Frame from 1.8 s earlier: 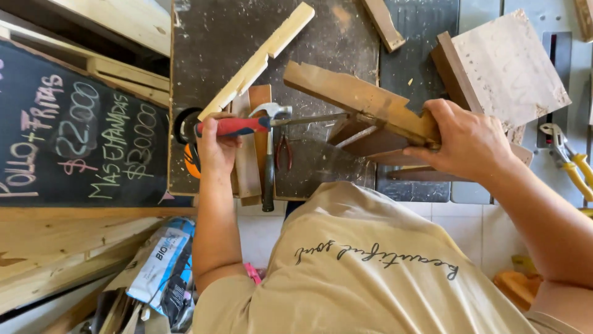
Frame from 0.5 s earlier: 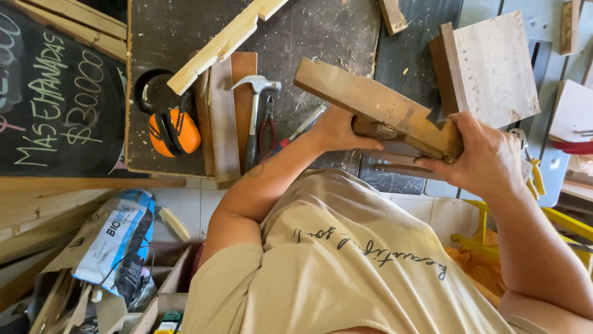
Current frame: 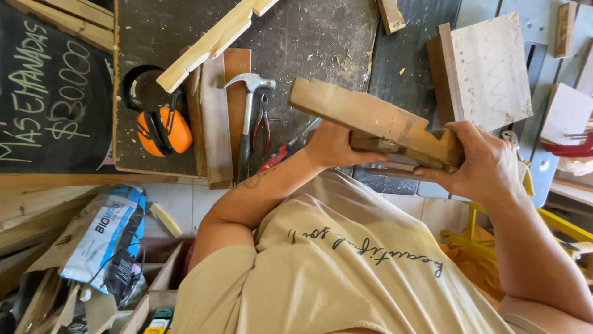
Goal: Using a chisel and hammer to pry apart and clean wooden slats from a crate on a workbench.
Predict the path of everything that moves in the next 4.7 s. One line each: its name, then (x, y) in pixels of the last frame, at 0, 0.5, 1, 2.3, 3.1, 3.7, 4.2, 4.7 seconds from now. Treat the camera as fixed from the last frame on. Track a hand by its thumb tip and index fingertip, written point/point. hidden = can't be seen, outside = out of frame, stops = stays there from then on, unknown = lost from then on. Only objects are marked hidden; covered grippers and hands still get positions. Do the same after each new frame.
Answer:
red-handled chisel: (288, 147) (288, 147) (288, 147) (286, 138) (317, 142) (372, 169) stops
claw hammer with black grip: (246, 122) (246, 122) (246, 122) (246, 122) (246, 122) (246, 121) (278, 116) (441, 186)
brown wooden slatted crate section: (380, 130) (455, 147) (491, 104) (403, 80) (409, 83) (406, 77) (403, 73) (402, 71)
left hand: (382, 159)/(377, 111) (456, 180)/(438, 132) (430, 160)/(415, 117) (281, 164)/(267, 146) (299, 137)/(287, 137) (244, 138)/(231, 130) (281, 145)/(277, 131) (378, 175)/(367, 150)
right hand: (419, 173)/(446, 134) (448, 152)/(495, 106) (581, 109)/outside (413, 140)/(446, 110) (416, 134)/(449, 115) (414, 139)/(443, 119) (407, 144)/(435, 119) (404, 143)/(435, 124)

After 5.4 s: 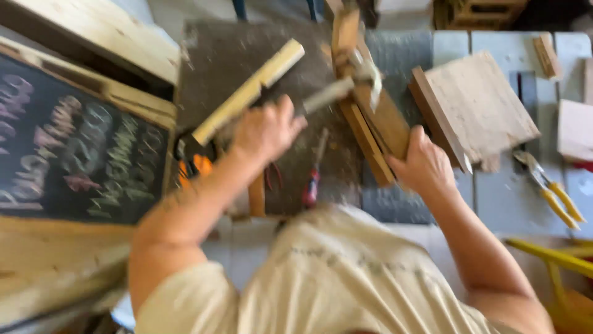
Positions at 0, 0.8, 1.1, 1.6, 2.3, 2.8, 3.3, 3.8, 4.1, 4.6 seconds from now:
claw hammer with black grip: (320, 98) (328, 89) (394, 164) (371, 165) (274, 164) (280, 166) (328, 147) stops
brown wooden slatted crate section: (372, 113) (384, 111) (379, 111) (387, 117) (387, 121) (386, 124) (398, 131) (413, 124) (416, 124) (413, 119)
left hand: (303, 127)/(283, 118) (320, 136)/(301, 125) (354, 170)/(334, 152) (340, 160)/(322, 140) (269, 179)/(254, 182) (276, 176)/(265, 163) unknown
right hand: (385, 161)/(411, 148) (395, 164)/(424, 149) (400, 167)/(427, 156) (415, 181)/(437, 163) (413, 173)/(439, 164) (408, 177)/(438, 169) (414, 176)/(442, 168) (424, 173)/(448, 164) (432, 177)/(462, 167) (434, 169)/(467, 154)

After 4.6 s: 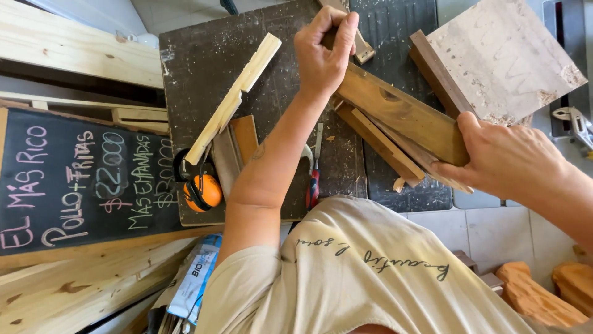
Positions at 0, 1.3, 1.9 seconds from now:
brown wooden slatted crate section: (397, 116) (404, 109) (407, 108)
left hand: (354, 19)/(352, 38) (385, 40)/(374, 52) (371, 31)/(364, 40)
right hand: (431, 167)/(474, 143) (443, 155)/(464, 121) (455, 150)/(497, 122)

